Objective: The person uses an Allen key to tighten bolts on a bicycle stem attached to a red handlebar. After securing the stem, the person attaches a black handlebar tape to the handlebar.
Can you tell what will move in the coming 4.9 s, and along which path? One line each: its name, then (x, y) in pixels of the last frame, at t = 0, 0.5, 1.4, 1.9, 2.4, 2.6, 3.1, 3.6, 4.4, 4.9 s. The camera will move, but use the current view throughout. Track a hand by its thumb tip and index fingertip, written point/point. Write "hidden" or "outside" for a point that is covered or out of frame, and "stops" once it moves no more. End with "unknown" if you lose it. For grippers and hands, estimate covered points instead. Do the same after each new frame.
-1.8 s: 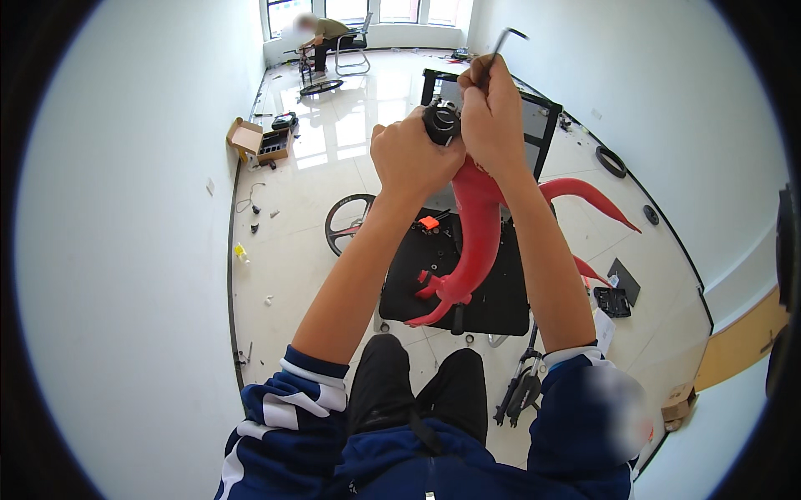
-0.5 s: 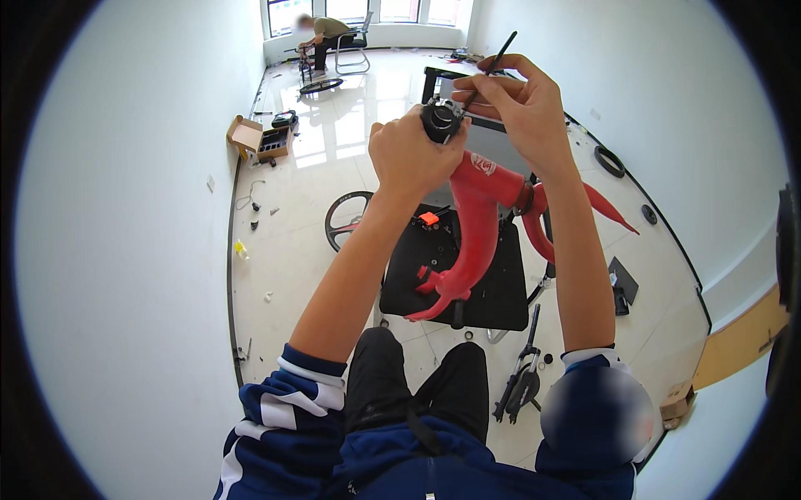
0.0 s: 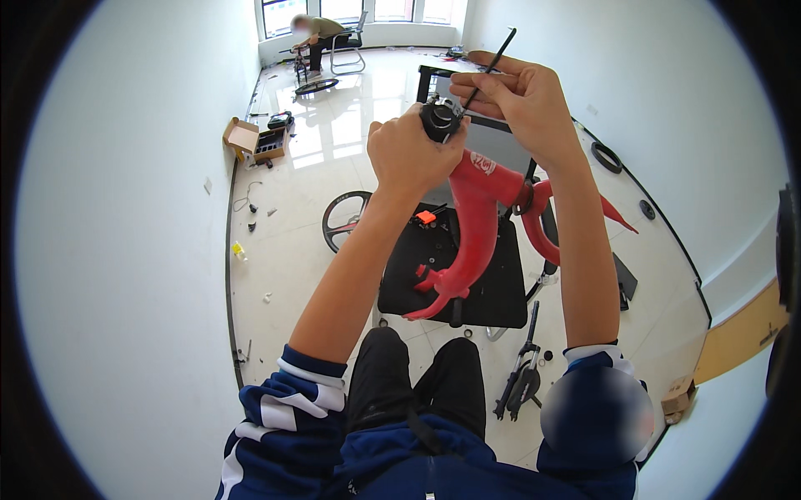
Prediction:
black Allen key: (489, 67) (462, 51) (455, 51) (454, 53) (456, 54) (451, 52) (450, 53) (441, 47) (451, 50) (446, 53)
right hand: (477, 77)/(469, 59) (450, 60)/(452, 56) (443, 67)/(446, 55) (440, 59)/(441, 51) (448, 61)/(444, 41) (442, 56)/(449, 38) (443, 58)/(435, 48) (432, 61)/(432, 55) (431, 61)/(435, 59) (441, 58)/(433, 51)

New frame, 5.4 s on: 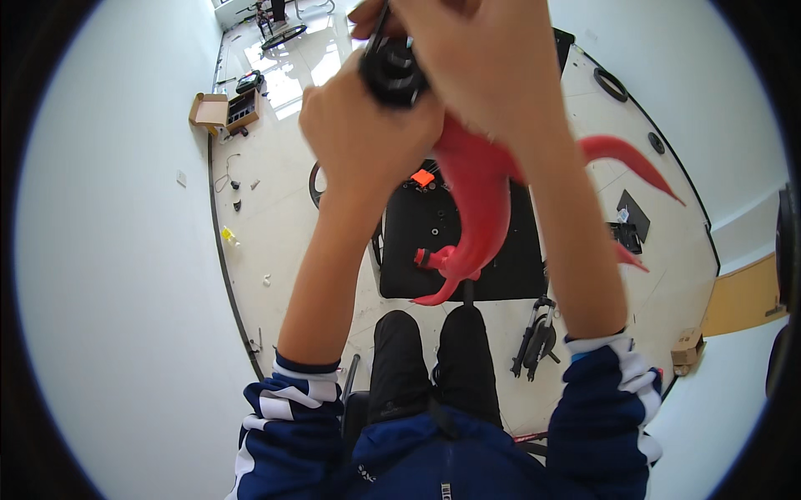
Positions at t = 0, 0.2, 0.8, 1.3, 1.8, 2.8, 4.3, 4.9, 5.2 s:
black Allen key: (380, 20) (422, 5) (417, 64) (465, 59) (466, 52) (479, 65) (495, 68) (483, 74) (471, 60)
red bicycle frame with fork: (483, 195) (497, 228) (468, 235) (459, 196) (466, 195) (477, 208) stops
black bicycle stem: (394, 71) (380, 140) (397, 178) (422, 138) (439, 144) (450, 154) stops
left hand: (433, 83)/(394, 77) (432, 128)/(405, 106) (419, 176)/(389, 163) (436, 154)/(402, 139) (448, 159)/(416, 145) (463, 167)/(426, 156) (471, 161)/(424, 157) stops
right hand: outside (395, 56)/(394, 25) (387, 95)/(388, 92) (418, 70)/(425, 64) (431, 67)/(427, 58) (463, 77)/(455, 66) (462, 66)/(469, 68) (453, 81)/(462, 75) (447, 66)/(445, 66)

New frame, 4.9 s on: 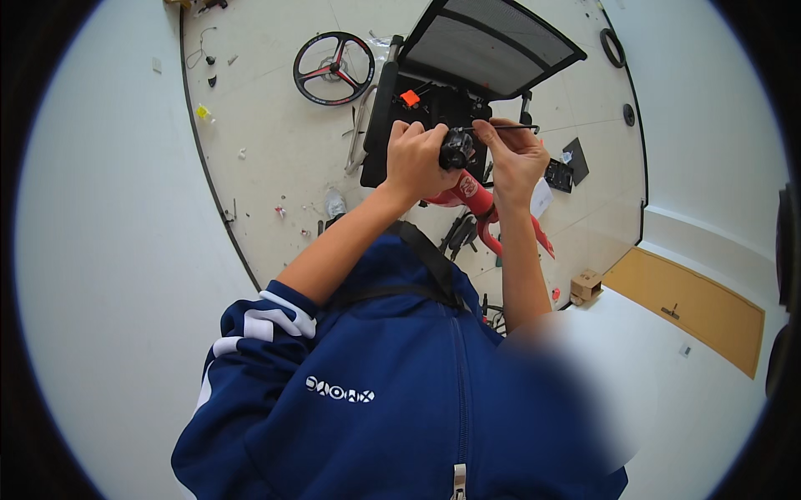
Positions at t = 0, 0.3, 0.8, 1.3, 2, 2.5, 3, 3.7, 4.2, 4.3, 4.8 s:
right hand: (482, 124)/(488, 116) (483, 119)/(482, 110) (482, 119)/(483, 108) (469, 117)/(473, 108) (470, 118)/(472, 120) (472, 127)/(476, 127) (474, 127)/(474, 123) (476, 119)/(478, 113) (483, 118)/(480, 103) (485, 116)/(478, 109) (490, 120)/(473, 109)

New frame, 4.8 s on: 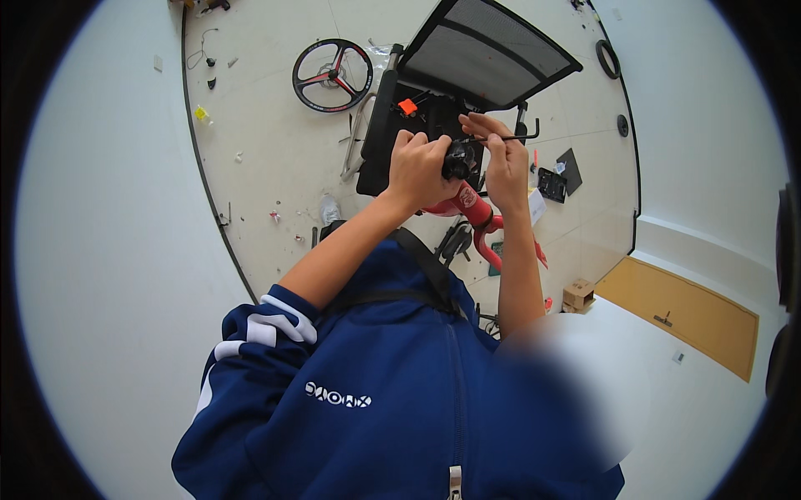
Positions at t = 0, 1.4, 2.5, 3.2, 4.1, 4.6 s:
black Allen key: (508, 139) (507, 139) (486, 126) (516, 126) (482, 149) (485, 150)
right hand: (489, 129)/(473, 118) (476, 140)/(475, 135) (472, 138)/(473, 136) (496, 139)/(490, 143) (458, 148)/(473, 149) (461, 145)/(470, 142)

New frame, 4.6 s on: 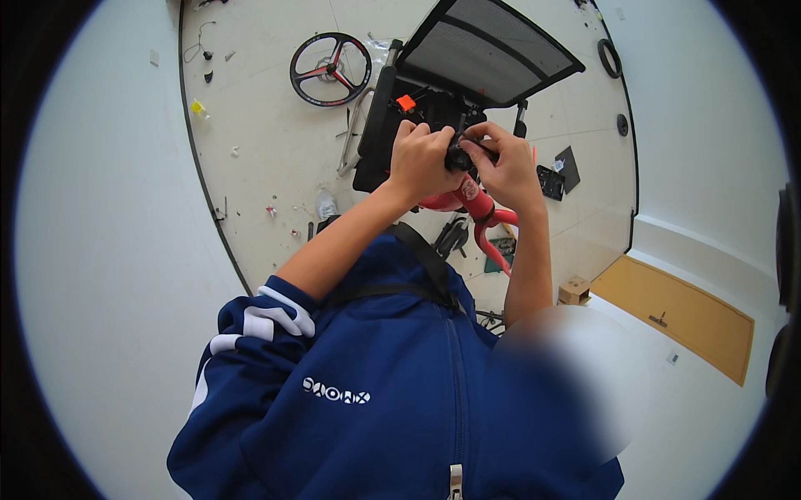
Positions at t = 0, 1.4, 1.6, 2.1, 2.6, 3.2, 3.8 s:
black Allen key: (486, 149) (497, 150) (527, 138) (493, 160) (489, 156) (481, 185) hidden
left hand: (457, 166)/(448, 148) (459, 167)/(449, 149) (458, 166)/(448, 149) (458, 166)/(449, 148) (460, 161)/(448, 148) (457, 161)/(453, 140) (464, 156)/(465, 132)
right hand: (462, 144)/(470, 141) (473, 141)/(478, 139) (527, 134)/(518, 145) (470, 156)/(481, 162) (484, 149)/(480, 149) (485, 143)/(478, 140) (458, 131)/(454, 145)

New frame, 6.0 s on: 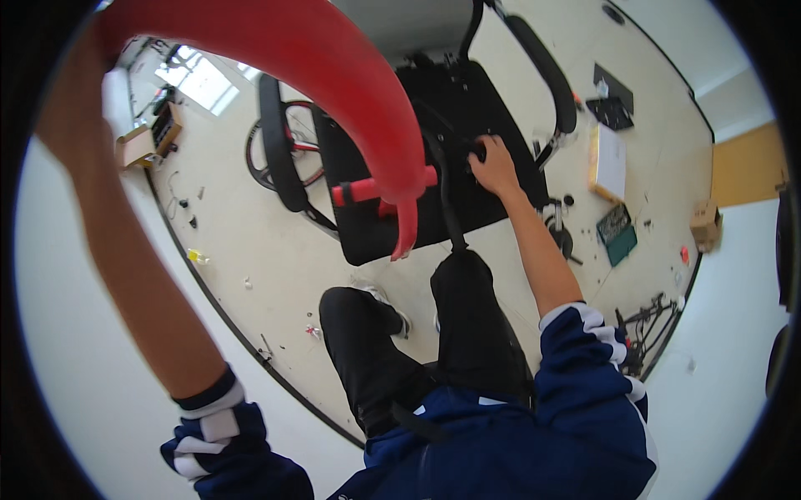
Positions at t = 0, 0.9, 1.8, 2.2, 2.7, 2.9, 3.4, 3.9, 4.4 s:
red bicycle frame with fork: (344, 77) (360, 126) (327, 115) (333, 130) (367, 109) (369, 117) (406, 85) (398, 147) (364, 150)
black bicycle stem: hidden (108, 86) (98, 125) (111, 105) (120, 82) (115, 70) (170, 22) (115, 138) (88, 201)
right hand: (472, 158)/(479, 148) (199, 111)/outside (173, 113)/(214, 9) (174, 118)/(210, 8) (211, 87)/outside (203, 87)/outside (261, 15)/outside (187, 67)/outside (139, 137)/(165, 11)

